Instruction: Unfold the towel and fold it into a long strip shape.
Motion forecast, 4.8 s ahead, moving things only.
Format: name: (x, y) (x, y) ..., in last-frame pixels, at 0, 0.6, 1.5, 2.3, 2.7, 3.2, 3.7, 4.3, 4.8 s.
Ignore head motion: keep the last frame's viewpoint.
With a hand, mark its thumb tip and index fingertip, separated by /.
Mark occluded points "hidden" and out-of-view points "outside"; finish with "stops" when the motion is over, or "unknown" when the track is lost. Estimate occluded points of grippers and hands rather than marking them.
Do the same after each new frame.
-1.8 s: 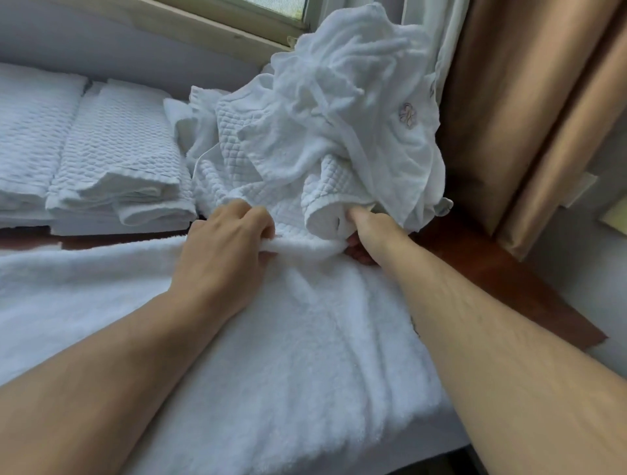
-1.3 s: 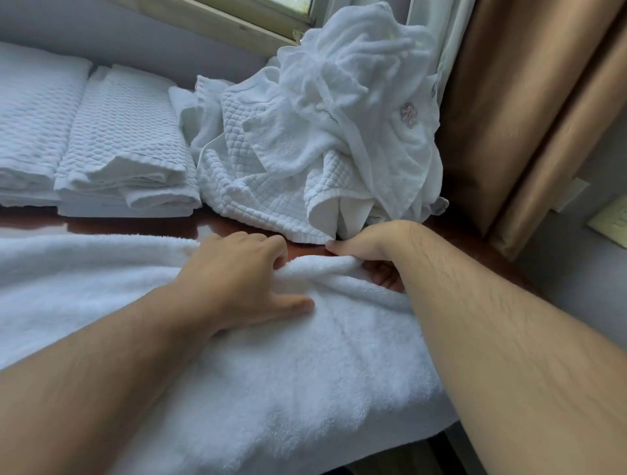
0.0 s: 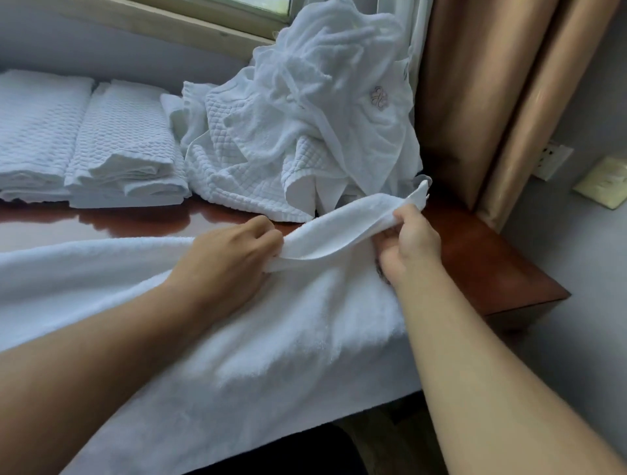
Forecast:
white towel with red pinwheel logo: (201, 353) (210, 352) (215, 381) (216, 383) (221, 375) (225, 327) (218, 332) (221, 310) (205, 305)
left hand: (264, 264)/(264, 255) (275, 262)/(291, 244) (311, 305)/(304, 284) (332, 323)/(317, 299) (324, 315)/(313, 281) (312, 264)/(302, 242) (203, 258)/(190, 223) (178, 213)/(175, 206) (74, 239)/(59, 209)
right hand: (386, 218)/(389, 202) (395, 239)/(386, 254) (443, 265)/(429, 237) (370, 261)/(374, 273) (339, 264)/(363, 243) (345, 234)/(364, 223) (350, 226)/(353, 231) (226, 228)/(222, 215) (233, 227)/(228, 219)

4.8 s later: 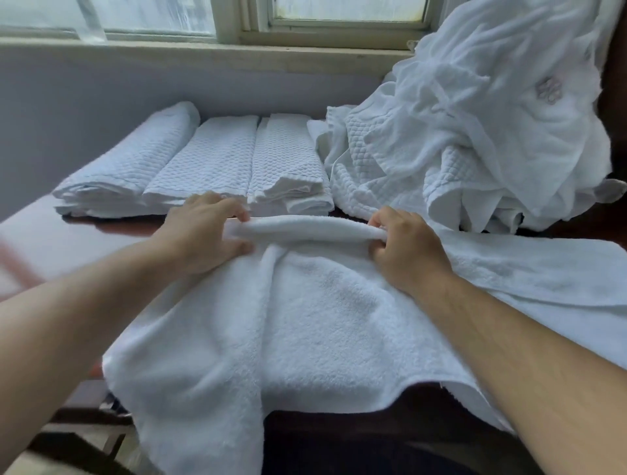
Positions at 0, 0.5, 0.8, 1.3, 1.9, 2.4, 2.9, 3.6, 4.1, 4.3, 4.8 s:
white towel with red pinwheel logo: (348, 313) (335, 321) (323, 330) (325, 346) (310, 344) (300, 336) (306, 338) (326, 337) (373, 329) (376, 329) (322, 307)
left hand: (255, 247)/(246, 223) (221, 227)/(215, 208) (177, 220)/(188, 216) (143, 250)/(101, 220) (142, 232)/(153, 261) (109, 208)/(115, 212) (111, 246)/(100, 242) (300, 303)/(304, 271) (338, 289)/(331, 290) (360, 293)/(349, 283) (458, 307)/(453, 264)
right hand: (375, 242)/(372, 234) (313, 243)/(323, 233) (299, 258)/(304, 236) (276, 297)/(267, 268) (249, 296)/(236, 255) (285, 264)/(274, 257) (272, 281)/(253, 278) (333, 306)/(330, 278) (442, 287)/(442, 291) (458, 277)/(470, 303) (549, 266)/(544, 248)

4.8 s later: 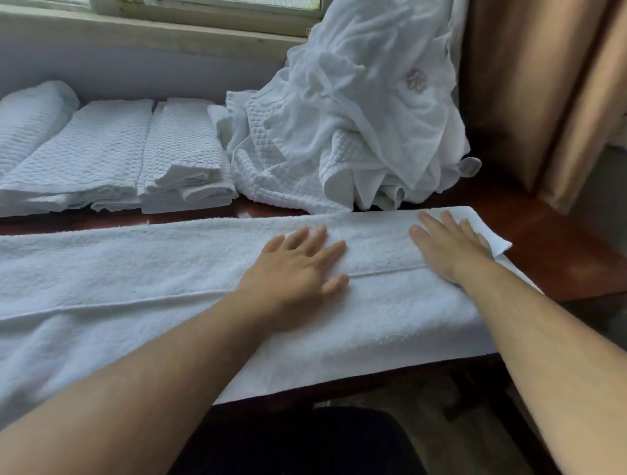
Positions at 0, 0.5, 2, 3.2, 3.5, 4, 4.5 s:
white towel with red pinwheel logo: (230, 294) (230, 308) (233, 311) (293, 269) (265, 280) (266, 272) (214, 281)
left hand: (345, 274)/(344, 237) (374, 293)/(362, 275) (374, 328)/(367, 316) (337, 224)/(309, 228) (298, 239)/(293, 222) (44, 297)/(60, 284) (2, 309)/(52, 290)
right hand: (422, 231)/(421, 216) (428, 262)/(427, 251) (495, 302)/(499, 291) (464, 215)/(487, 226) (430, 219)/(443, 212) (123, 393)/(120, 327) (35, 361)/(61, 344)

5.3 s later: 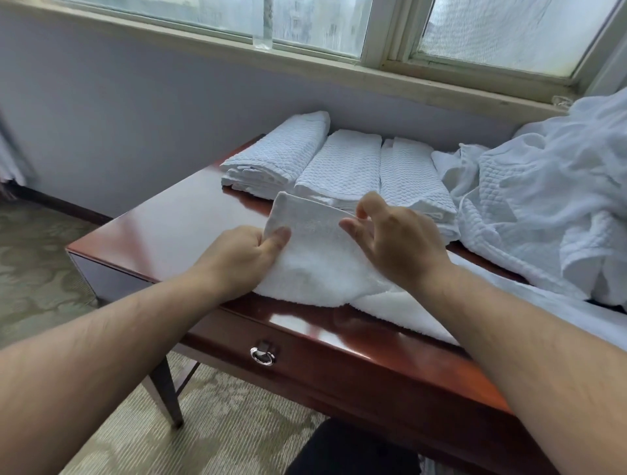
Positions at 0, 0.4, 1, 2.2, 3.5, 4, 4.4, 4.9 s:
white towel with red pinwheel logo: (411, 309) (405, 305) (401, 306) (495, 303) (472, 321) (480, 317) (553, 356) (461, 312)
left hand: (291, 225)/(262, 268) (269, 226)/(252, 250) (265, 202)/(258, 213) (329, 259)/(324, 229) (621, 357)/(605, 314) (614, 358)/(599, 314) outside/(616, 317) (484, 251)/(474, 251)
right hand: (344, 218)/(364, 218) (350, 236)/(360, 248) (358, 227)/(367, 230) (396, 274)/(403, 247) outside outside outside (494, 283)/(487, 269)

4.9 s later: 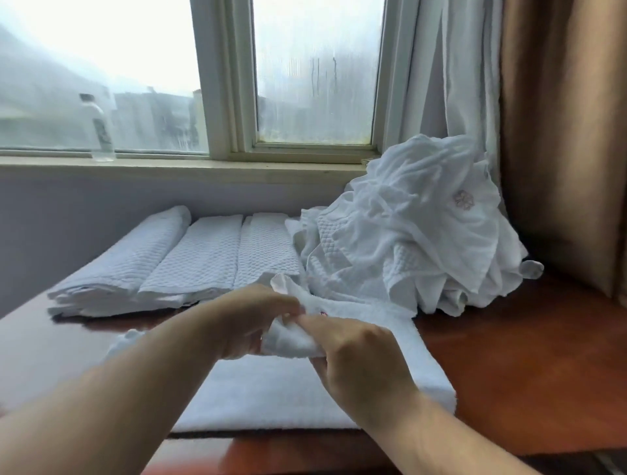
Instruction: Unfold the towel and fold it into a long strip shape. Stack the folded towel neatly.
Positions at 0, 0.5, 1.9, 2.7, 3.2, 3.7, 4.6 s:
white towel with red pinwheel logo: (294, 377) (302, 345) (275, 367) (250, 378) (218, 314) (170, 295) (165, 255)
left hand: (303, 309)/(303, 309) (135, 323)/(140, 329) (229, 363)/(223, 330) (190, 399)/(177, 351) (126, 332)/(122, 339) (74, 306)/(87, 317) (100, 243)/(102, 259)
right hand: (307, 340)/(297, 330) (153, 368)/(166, 369) (345, 318)/(352, 330) (239, 344)/(249, 323) (176, 255)/(174, 243) (139, 222)/(139, 212) (165, 203)/(171, 210)

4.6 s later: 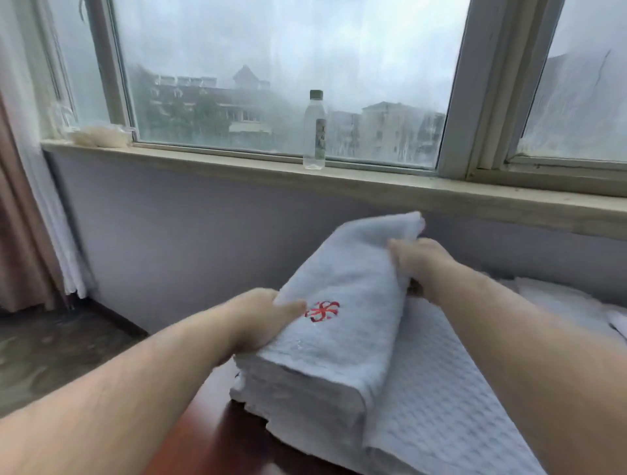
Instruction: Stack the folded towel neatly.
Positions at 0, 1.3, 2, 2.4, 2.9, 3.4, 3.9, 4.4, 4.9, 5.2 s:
white towel with red pinwheel logo: (348, 294) (349, 284) (414, 254) stops
left hand: (305, 295)/(300, 315) (409, 419)/(369, 343) unknown
right hand: (385, 240)/(387, 249) (550, 384)/(528, 353) unknown

